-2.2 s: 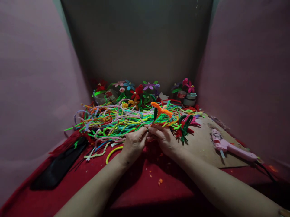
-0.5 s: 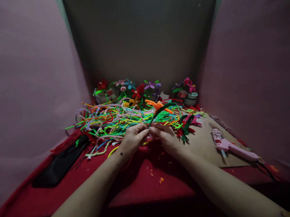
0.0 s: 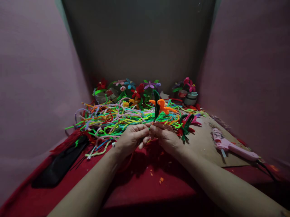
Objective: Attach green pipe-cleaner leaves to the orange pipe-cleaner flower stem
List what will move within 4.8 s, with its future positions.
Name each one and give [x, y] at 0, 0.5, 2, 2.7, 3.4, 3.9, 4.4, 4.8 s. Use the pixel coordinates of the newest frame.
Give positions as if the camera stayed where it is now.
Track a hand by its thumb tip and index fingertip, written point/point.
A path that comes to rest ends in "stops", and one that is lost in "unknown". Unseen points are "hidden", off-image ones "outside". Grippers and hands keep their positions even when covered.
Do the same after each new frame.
orange pipe-cleaner flower with green leaf: [160, 109] [165, 110] [165, 108] [165, 108] [163, 104] [162, 105] [160, 102] [158, 104]
left hand: [150, 128]/[150, 136] [152, 130]/[150, 130] [153, 132]/[152, 135] [151, 130]/[153, 136] [152, 131]/[155, 138] [150, 138]/[155, 143] [148, 134]/[154, 140] [153, 133]/[152, 135]
right hand: [151, 128]/[147, 128] [153, 124]/[149, 125] [153, 125]/[150, 128] [152, 126]/[144, 126] [151, 126]/[144, 123] [151, 131]/[148, 131] [151, 129]/[150, 132] [151, 127]/[153, 129]

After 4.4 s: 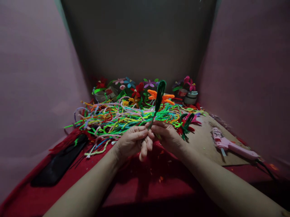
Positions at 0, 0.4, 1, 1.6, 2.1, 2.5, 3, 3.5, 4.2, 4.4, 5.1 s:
orange pipe-cleaner flower with green leaf: [160, 101] [159, 103] [160, 104] [155, 108] [166, 120] [167, 121] [165, 120] [165, 119] stops
scissors with red and yellow handles: [112, 150] [112, 150] [112, 150] [112, 150] [121, 153] [126, 155] [128, 154] [112, 155] [127, 154] [112, 158] [129, 153]
left hand: [148, 132]/[153, 139] [153, 132]/[152, 134] [149, 126]/[149, 130] [146, 127]/[145, 129] [143, 124]/[143, 130] [126, 146]/[123, 146] [121, 156]/[128, 146] [136, 146]/[135, 147] [117, 158]/[119, 155] [115, 166]/[116, 158] [134, 161]/[134, 159]
right hand: [151, 127]/[150, 131] [151, 126]/[153, 128] [150, 126]/[150, 125] [153, 126]/[151, 133] [153, 127]/[152, 131] [154, 129]/[151, 131] [154, 131]/[152, 132] [154, 130]/[152, 132] [155, 131]/[153, 131] stops

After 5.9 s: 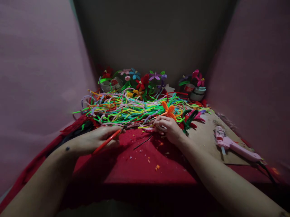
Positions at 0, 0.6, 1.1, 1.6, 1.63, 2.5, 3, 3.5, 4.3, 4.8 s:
orange pipe-cleaner flower with green leaf: [168, 112] [167, 111] [168, 111] [164, 112] [164, 112] [164, 114] [165, 114] [162, 99] [165, 94] [163, 94]
tape roll with white perforated core: [163, 128] [162, 127] [162, 129] [160, 130] [160, 130] [179, 129] [192, 148] [194, 148] [198, 148] [198, 148]
left hand: [120, 142]/[119, 142] [145, 123]/[147, 121] [156, 124]/[156, 126] [155, 126]/[155, 125] [155, 126]/[155, 125] [150, 124]/[148, 125] [145, 128]/[144, 131] [141, 118]/[141, 121] [152, 122]/[147, 127] [152, 123]/[148, 127]
right hand: [157, 123]/[156, 124] [157, 124]/[155, 124] [157, 124]/[156, 124] [156, 126]/[154, 126] [156, 126]/[154, 127] [180, 128]/[175, 126] [185, 145]/[186, 142] [172, 136]/[168, 135] [154, 118]/[151, 120] [154, 119]/[151, 119]

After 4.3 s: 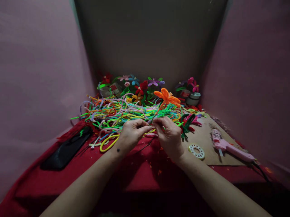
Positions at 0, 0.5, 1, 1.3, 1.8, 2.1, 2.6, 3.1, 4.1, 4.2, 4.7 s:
orange pipe-cleaner flower with green leaf: [165, 99] [163, 100] [164, 99] [164, 99] [164, 99] [158, 99] [180, 97] [195, 113] [188, 108] stops
left hand: [154, 126]/[149, 131] [154, 128]/[149, 132] [154, 128]/[150, 132] [154, 129]/[150, 133] [155, 129]/[152, 133] [156, 131]/[155, 135] [156, 128]/[157, 133] [154, 130]/[150, 136] [149, 129]/[147, 136] [150, 129]/[148, 138] [122, 139]/[123, 144]
right hand: [156, 123]/[153, 124] [156, 123]/[153, 123] [156, 123]/[156, 121] [158, 123]/[154, 121] [155, 122]/[155, 125] [155, 123]/[157, 125] [171, 119]/[171, 122] [197, 122]/[193, 126] [189, 118]/[184, 116] [184, 117]/[181, 114] [136, 142]/[131, 142]

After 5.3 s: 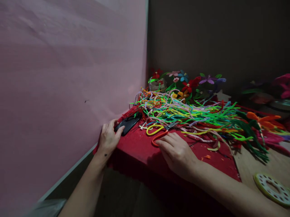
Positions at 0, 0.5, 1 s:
right hand: [161, 147]/[155, 146] [148, 165]/[139, 156] [131, 132]/[133, 123]

